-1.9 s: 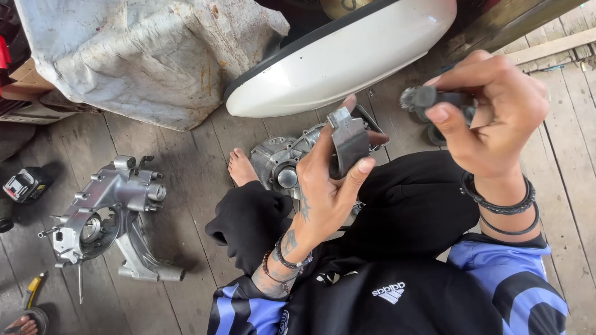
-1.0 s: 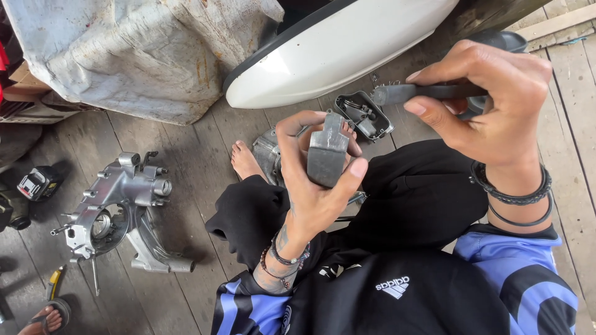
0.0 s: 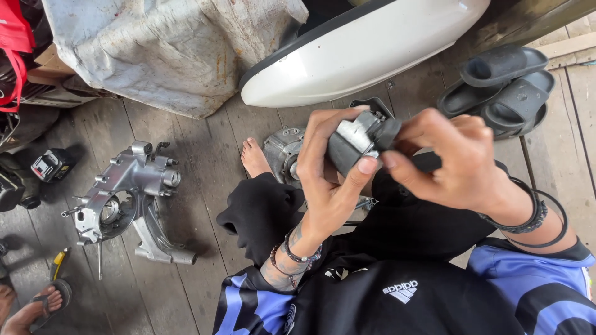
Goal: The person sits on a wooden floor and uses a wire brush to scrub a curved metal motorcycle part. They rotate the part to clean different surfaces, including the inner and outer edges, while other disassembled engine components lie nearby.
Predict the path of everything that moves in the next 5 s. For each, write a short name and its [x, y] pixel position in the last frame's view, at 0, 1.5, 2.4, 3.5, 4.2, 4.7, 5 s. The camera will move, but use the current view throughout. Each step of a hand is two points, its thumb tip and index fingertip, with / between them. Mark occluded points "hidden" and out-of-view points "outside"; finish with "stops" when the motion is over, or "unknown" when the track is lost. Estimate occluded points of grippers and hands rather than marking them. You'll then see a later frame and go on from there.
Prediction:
curved metal brake shoe: [352, 145] [338, 144] [348, 129] [376, 176] [371, 181] [371, 176] [375, 177]
black-handled wire brush: [396, 138] [395, 162] [458, 107] [442, 136] [443, 154] [451, 156] [454, 134]
left hand: [370, 156]/[360, 113] [339, 171]/[346, 116] [308, 206]/[321, 86] [433, 249]/[403, 145] [401, 245]/[417, 128] [411, 243]/[406, 125] [419, 242]/[406, 127]
right hand: [383, 151]/[401, 139] [365, 165]/[368, 152] [402, 121]/[431, 90] [425, 146]/[422, 128] [407, 177]/[427, 141] [402, 188]/[432, 142] [417, 179]/[456, 118]

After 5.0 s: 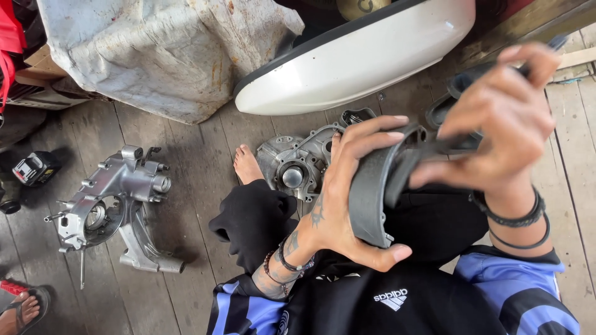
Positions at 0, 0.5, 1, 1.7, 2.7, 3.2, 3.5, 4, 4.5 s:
curved metal brake shoe: [370, 186] [372, 192] [364, 186] [357, 198] [352, 206] [341, 195] [355, 188] [360, 193] [355, 197]
black-handled wire brush: [442, 147] [441, 163] [456, 124] [443, 121] [434, 159] [428, 141] [435, 131] [415, 160] [425, 142]
left hand: [411, 250]/[399, 140] [412, 261]/[406, 150] [408, 252]/[392, 143] [406, 257]/[376, 148] [394, 272]/[386, 161] [377, 263]/[371, 148] [396, 256]/[382, 143] [399, 261]/[392, 143] [393, 266]/[386, 147]
right hand: [408, 189]/[444, 132] [411, 200]/[440, 143] [417, 156]/[460, 110] [418, 155]/[452, 107] [408, 190]/[440, 141] [391, 168]/[433, 126] [397, 164]/[438, 122] [389, 208]/[414, 155] [394, 178]/[431, 129]

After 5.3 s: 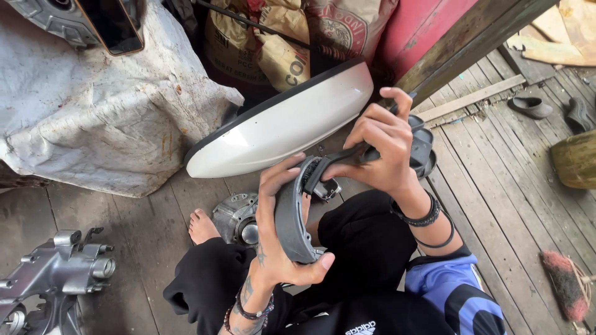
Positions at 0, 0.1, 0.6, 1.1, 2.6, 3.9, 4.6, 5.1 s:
curved metal brake shoe: [289, 210] [296, 217] [300, 229] [295, 219] [271, 218] [272, 219] [270, 224] [299, 222]
black-handled wire brush: [346, 154] [349, 175] [347, 180] [358, 151] [336, 194] [349, 162] [370, 169] [367, 164]
left hand: [332, 249]/[298, 172] [338, 262]/[308, 178] [341, 285]/[315, 198] [345, 262]/[304, 186] [309, 301]/[267, 164] [323, 279]/[272, 166] [304, 293]/[274, 169] [366, 287]/[298, 182]
right hand: [319, 179]/[350, 149] [323, 207]/[344, 171] [334, 214]/[349, 173] [340, 169]/[364, 145] [324, 203]/[339, 182] [340, 170]/[358, 160] [363, 198]/[378, 156] [340, 179]/[376, 156]

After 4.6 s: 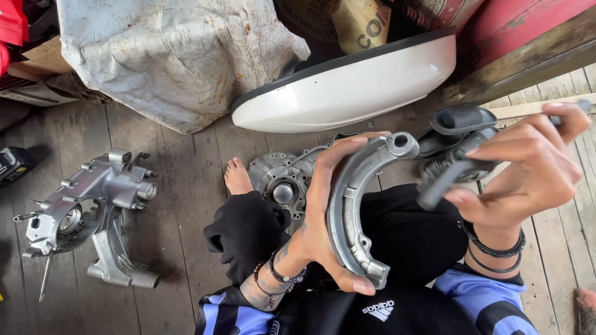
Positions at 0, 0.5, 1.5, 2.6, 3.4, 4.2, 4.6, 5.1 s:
curved metal brake shoe: [346, 203] [372, 207] [346, 190] [356, 199] [359, 197] [358, 189] [369, 194] [384, 175]
black-handled wire brush: [461, 166] [455, 158] [463, 153] [456, 192] [464, 185] [452, 152] [458, 158] [462, 149]
left hand: [370, 286]/[362, 143] [430, 294]/[388, 164] [302, 230]/[359, 123] [285, 171]/[392, 131] [292, 170]/[396, 133] [355, 159]/[378, 124] [388, 189]/[376, 173] [407, 199]/[397, 145]
right hand: [447, 197]/[472, 152] [416, 167]/[470, 151] [468, 170]/[461, 147] [453, 245]/[454, 175] [469, 234]/[463, 166] [444, 182]/[451, 141] [454, 193]/[457, 148] [462, 182]/[452, 138]

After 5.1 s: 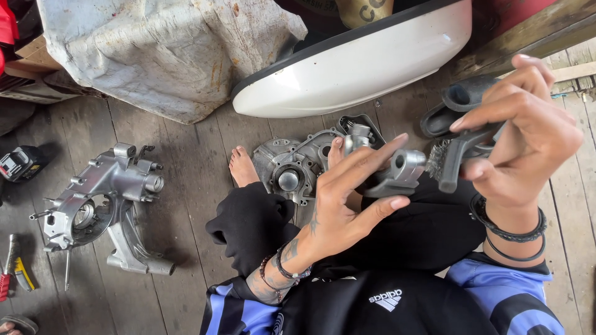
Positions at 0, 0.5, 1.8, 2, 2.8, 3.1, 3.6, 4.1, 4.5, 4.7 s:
curved metal brake shoe: [382, 172] [345, 160] [332, 157] [328, 157] [331, 156] [333, 157] [332, 159] [333, 155] stops
black-handled wire brush: [470, 140] [440, 177] [418, 188] [428, 179] [430, 179] [431, 183] [435, 186] [442, 184] [464, 164] [463, 165]
left hand: [407, 199]/[396, 139] [394, 185]/[375, 156] [386, 183]/[364, 160] [387, 185]/[365, 161] [389, 182]/[368, 159] [392, 183]/[372, 163] [393, 188]/[379, 166] [384, 179]/[388, 168] [372, 176]/[395, 170] [379, 177]/[395, 169]
right hand: [469, 180]/[460, 126] [406, 214]/[441, 170] [384, 228]/[416, 180] [394, 221]/[422, 169] [397, 223]/[425, 168] [400, 226]/[428, 171] [411, 230]/[434, 175] [418, 232]/[438, 172] [444, 206]/[466, 145] [439, 206]/[462, 147]

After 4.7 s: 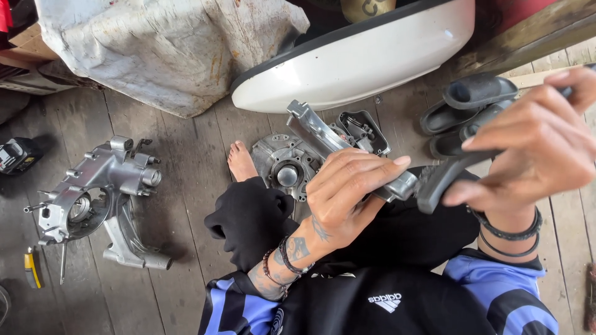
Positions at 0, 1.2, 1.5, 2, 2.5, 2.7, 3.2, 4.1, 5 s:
curved metal brake shoe: [335, 145] [371, 152] [369, 149] [365, 148] [363, 148] [367, 149] [369, 150] [387, 161] [370, 247]
black-handled wire brush: [468, 159] [463, 205] [466, 197] [457, 205] [461, 206] [460, 209] [465, 195] [483, 166] [456, 201]
left hand: [383, 170]/[400, 162] [415, 228]/[437, 168] [415, 226]/[437, 166] [410, 221]/[432, 161] [411, 196]/[436, 166] [409, 196]/[441, 171] [416, 199]/[442, 171] [428, 219]/[437, 174] [407, 188]/[395, 208]
right hand: [442, 200]/[467, 141] [490, 186]/[487, 169] [492, 183]/[495, 159] [474, 203]/[478, 170] [467, 212]/[474, 180] [474, 213]/[482, 179] [494, 183]/[497, 154] [506, 144]/[514, 144] [467, 206]/[485, 183]

